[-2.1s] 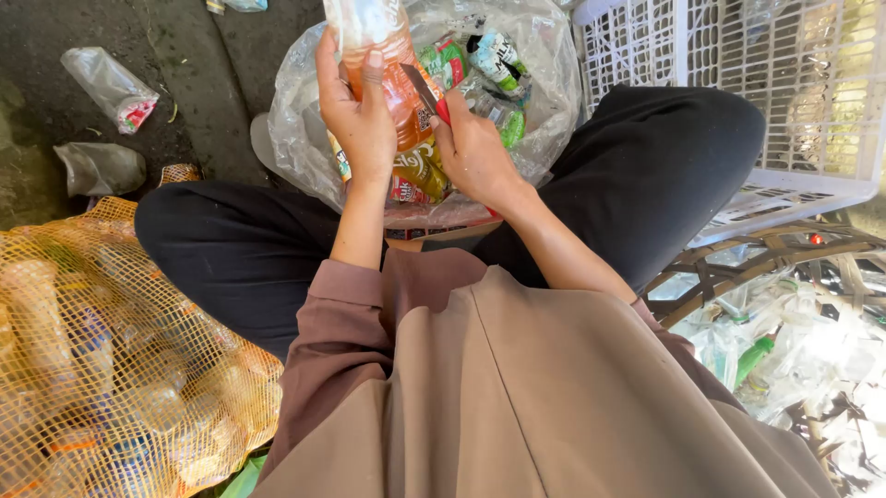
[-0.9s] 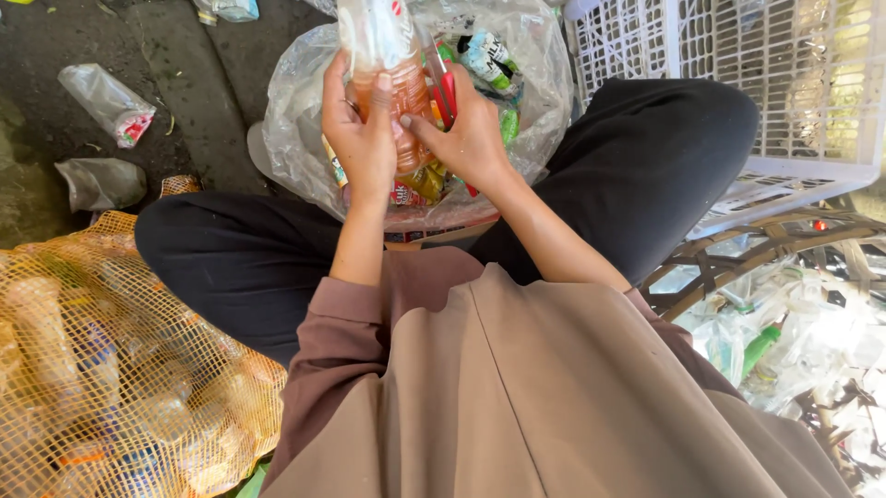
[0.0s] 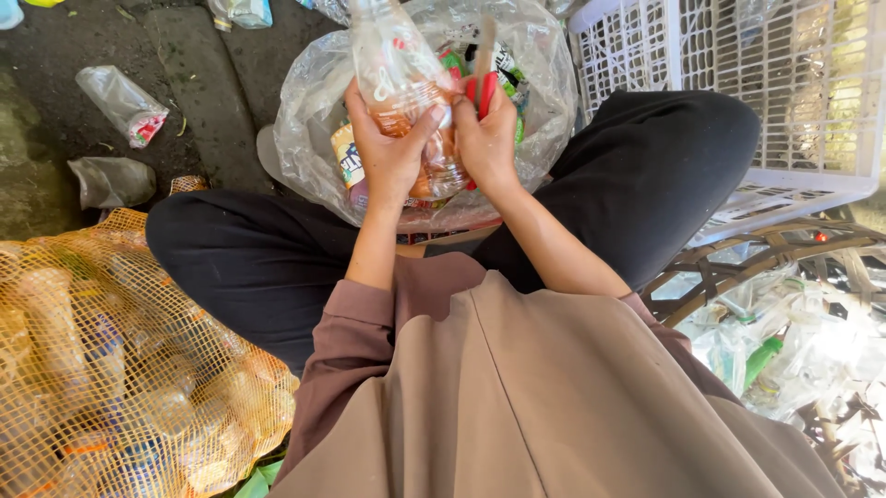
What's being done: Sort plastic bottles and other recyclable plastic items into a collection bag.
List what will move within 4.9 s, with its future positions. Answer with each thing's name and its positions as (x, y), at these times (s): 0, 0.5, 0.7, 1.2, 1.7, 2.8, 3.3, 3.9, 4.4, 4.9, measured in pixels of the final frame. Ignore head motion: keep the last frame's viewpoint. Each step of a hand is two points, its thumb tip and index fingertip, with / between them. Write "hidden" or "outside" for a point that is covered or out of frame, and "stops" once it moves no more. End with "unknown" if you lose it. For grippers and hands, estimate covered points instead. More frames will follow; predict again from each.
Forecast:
red utility knife: (480, 91) (486, 85) (468, 94) (464, 102) (476, 113) outside (759, 365) outside outside outside
clear bottle with orange neck ring: (404, 90) (402, 85) (400, 86) (361, 112) (294, 120) outside hidden hidden hidden hidden
orange and white bottle label: (411, 100) (421, 96) (414, 102) (419, 122) (410, 127) (396, 119) (395, 118) (378, 126) (393, 117) (393, 117)
left hand: (434, 114)/(376, 72) (421, 121)/(353, 63) (413, 125)/(363, 75) (392, 148)/(350, 110) (317, 144)/(303, 129) (488, 171)/(474, 116) (460, 136)/(457, 99) (442, 76)/(437, 55) outside (408, 21)/outside
right hand: (460, 102)/(456, 93) (462, 93)/(457, 89) (434, 102)/(442, 75) (430, 110)/(434, 96) (454, 96)/(444, 94) outside (771, 330)/(779, 352) outside outside outside

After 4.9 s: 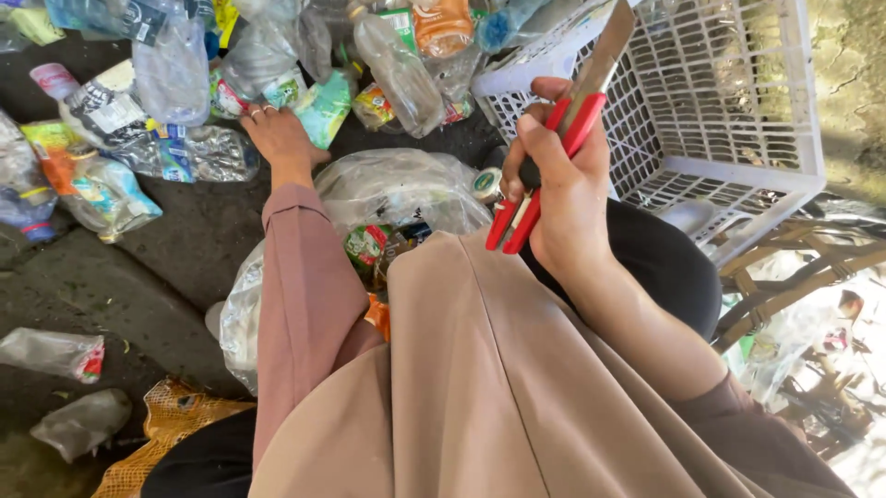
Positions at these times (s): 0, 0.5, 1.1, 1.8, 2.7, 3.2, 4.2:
red utility knife: (565, 136) (518, 151) (442, 362) (452, 402) (439, 372) (426, 362) (435, 384)
clear bottle with yellow neck ring: (324, 108) (228, 153) (377, 352) (387, 356) (397, 366) (389, 380) (394, 417)
teal bottle label: (324, 111) (230, 162) (381, 356) (391, 363) (400, 372) (391, 385) (396, 422)
left hand: (320, 157)/(281, 120) (243, 190)/(215, 196) (397, 383)/(361, 347) (420, 387)/(367, 359) (395, 401)/(367, 362) (408, 422)/(364, 365) (381, 462)/(369, 394)
right hand: (529, 133)/(541, 88) (479, 151)/(486, 123) (411, 392)/(419, 364) (450, 410)/(442, 392) (432, 381)/(435, 367) (419, 363)/(424, 353) (432, 396)/(435, 373)

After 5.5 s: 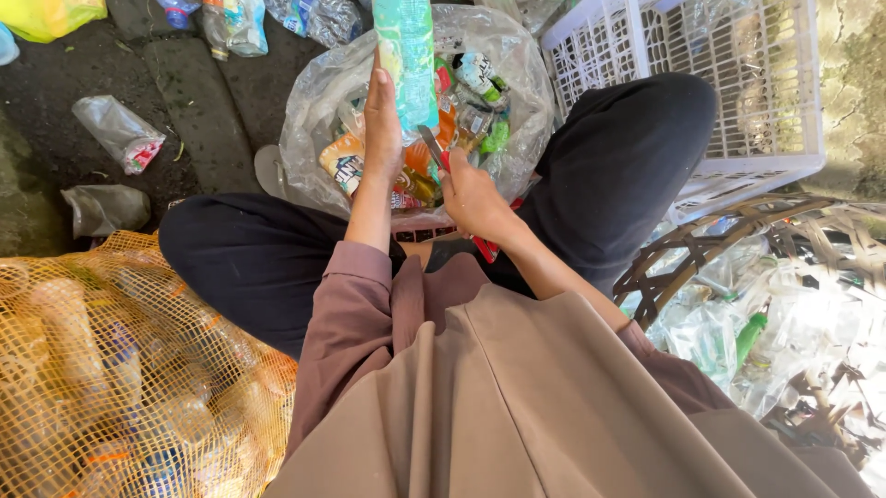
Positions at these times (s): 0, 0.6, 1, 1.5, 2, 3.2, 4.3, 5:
red utility knife: (447, 166) (468, 184) (490, 136) (490, 123) (490, 129) (449, 161) (451, 183) (451, 157)
clear bottle with yellow neck ring: (406, 58) (389, 34) (422, 73) (431, 88) (428, 90) (405, 72) (388, 59) (398, 55)
teal bottle label: (406, 62) (390, 40) (424, 83) (432, 95) (428, 98) (405, 77) (388, 63) (398, 61)
left hand: (382, 77)/(388, 46) (369, 64)/(363, 27) (402, 106)/(422, 80) (401, 118)/(435, 96) (402, 122)/(431, 97) (383, 95)/(386, 65) (365, 80)/(360, 41) (370, 76)/(374, 33)
right hand: (444, 179)/(452, 178) (460, 196)/(462, 192) (482, 148)/(489, 108) (483, 136)/(494, 67) (476, 140)/(492, 71) (447, 184)/(447, 127) (459, 216)/(445, 153) (449, 191)/(452, 125)

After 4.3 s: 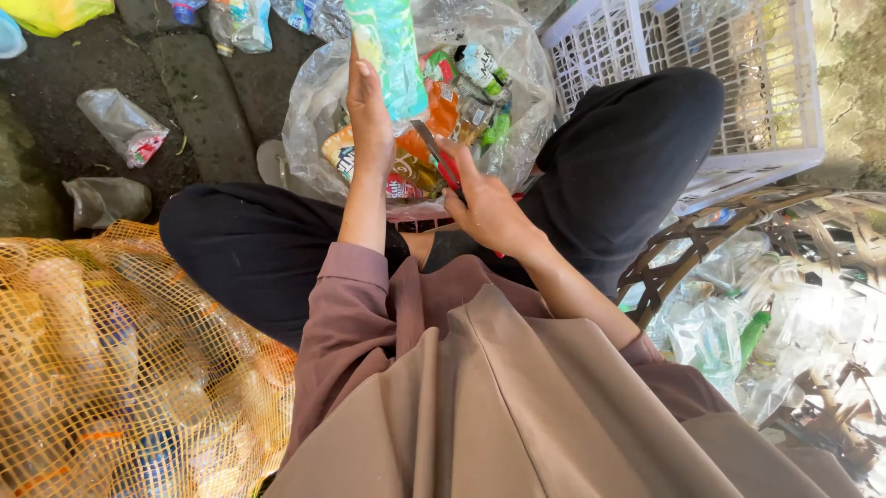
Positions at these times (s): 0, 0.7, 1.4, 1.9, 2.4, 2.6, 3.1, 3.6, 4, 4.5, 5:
red utility knife: (448, 170) (448, 143) (447, 157) (464, 135) (448, 154) (476, 107) (471, 104) (456, 114) (447, 149) (448, 130) (440, 164)
clear bottle with yellow neck ring: (388, 48) (397, 44) (390, 46) (384, 19) (381, 18) (399, 47) (425, 100) (416, 107) (398, 99) (411, 89) (405, 123)
teal bottle label: (388, 53) (401, 47) (398, 43) (395, 8) (386, 9) (405, 45) (428, 96) (427, 100) (411, 91) (419, 86) (401, 124)
left hand: (365, 68)/(361, 32) (370, 63)/(374, 23) (367, 73)/(366, 35) (355, 43)/(369, 1) (366, 60)/(358, 21) (396, 80)/(378, 50) (438, 142)/(416, 112) (430, 143)/(398, 118) (408, 129)/(378, 108) (420, 129)/(393, 103) (410, 145)/(383, 122)
right hand: (456, 203)/(443, 140) (446, 177)/(449, 110) (453, 190)/(445, 125) (461, 171)/(462, 101) (456, 187)/(447, 119) (458, 140)/(471, 88) (452, 117)/(457, 109) (456, 120)/(451, 122) (446, 158)/(453, 157) (446, 139)/(452, 138) (434, 161)/(439, 154)

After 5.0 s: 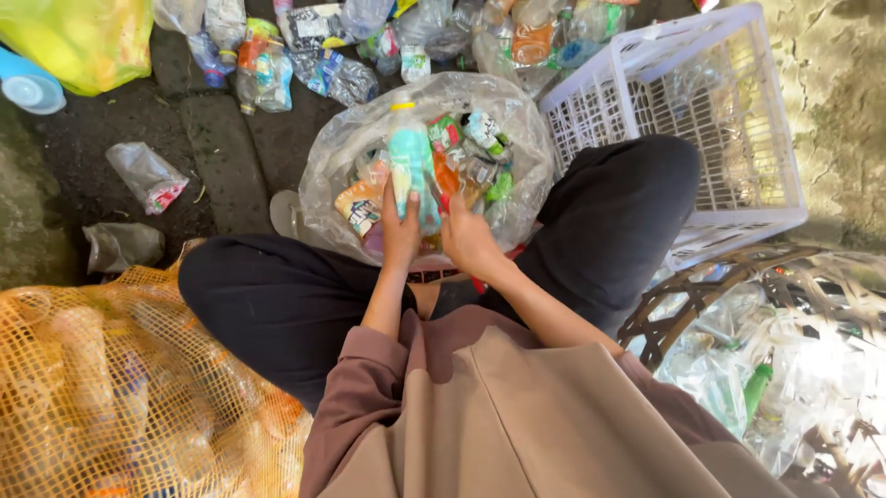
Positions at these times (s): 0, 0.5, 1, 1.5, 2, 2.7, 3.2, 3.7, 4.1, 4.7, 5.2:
red utility knife: (446, 205) (443, 183) (443, 206) (483, 202) (639, 167) (682, 131) (536, 132) (566, 105) (616, 56) (622, 25) outside
orange and white bottle label: (443, 172) (443, 172) (443, 172) (410, 172) (401, 172) (466, 119) stops
clear bottle with yellow neck ring: (413, 166) (412, 157) (424, 166) (449, 169) (628, 85) hidden hidden hidden hidden hidden hidden
teal bottle label: (413, 174) (416, 168) (415, 168) (401, 173) (449, 186) (459, 226) stops
clear plastic bag of labels: (425, 170) (425, 170) (425, 170) (425, 170) (425, 170) (425, 170) (422, 165) (424, 148) stops
left hand: (416, 187)/(391, 165) (417, 189)/(396, 168) (419, 190)/(397, 173) (398, 202)/(376, 177) (447, 214)/(437, 194) (384, 164)/(375, 158) (314, 183)/(312, 185) (313, 170)/(315, 166) (314, 140)/(269, 123) outside outside
right hand: (440, 203)/(445, 196) (443, 191)/(446, 188) (430, 223)/(445, 207) (465, 211)/(476, 199) (635, 157)/(629, 150) (713, 105)/(705, 72) (514, 165)/(544, 138) (550, 132)/(563, 117) (589, 56)/(607, 39) outside outside

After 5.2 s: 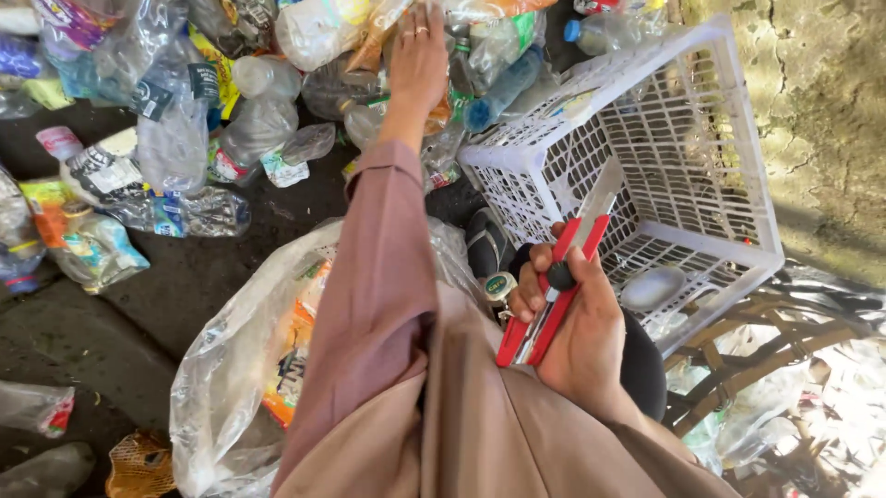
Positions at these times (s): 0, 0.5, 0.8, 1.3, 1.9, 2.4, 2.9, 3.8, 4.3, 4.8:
red utility knife: (561, 270) (579, 265) (525, 297) (379, 463) (383, 436) (382, 428) (376, 465) (388, 477) (428, 415) (415, 405)
clear bottle with orange label: (478, 8) (479, 38) (383, 311) (320, 482) (324, 433) (308, 434) (299, 464) (315, 424) (361, 411) (347, 406)
left hand: (436, 52)/(436, 6) (446, 85)/(419, 70) (400, 301)/(364, 275) outside/(254, 489) (356, 473)/(340, 447) (357, 472)/(324, 444) (341, 490)/(289, 448) (338, 443)/(308, 409) outside/(325, 480) (376, 457)/(349, 418)
right hand: (578, 254)/(558, 226) (582, 244)/(578, 225) (458, 334)/(501, 294) (374, 481)/(379, 455) (354, 460)/(371, 443) (369, 446)/(370, 421) (352, 494)/(356, 465) outside/(370, 466) (398, 437)/(403, 404) (390, 426)/(392, 394)

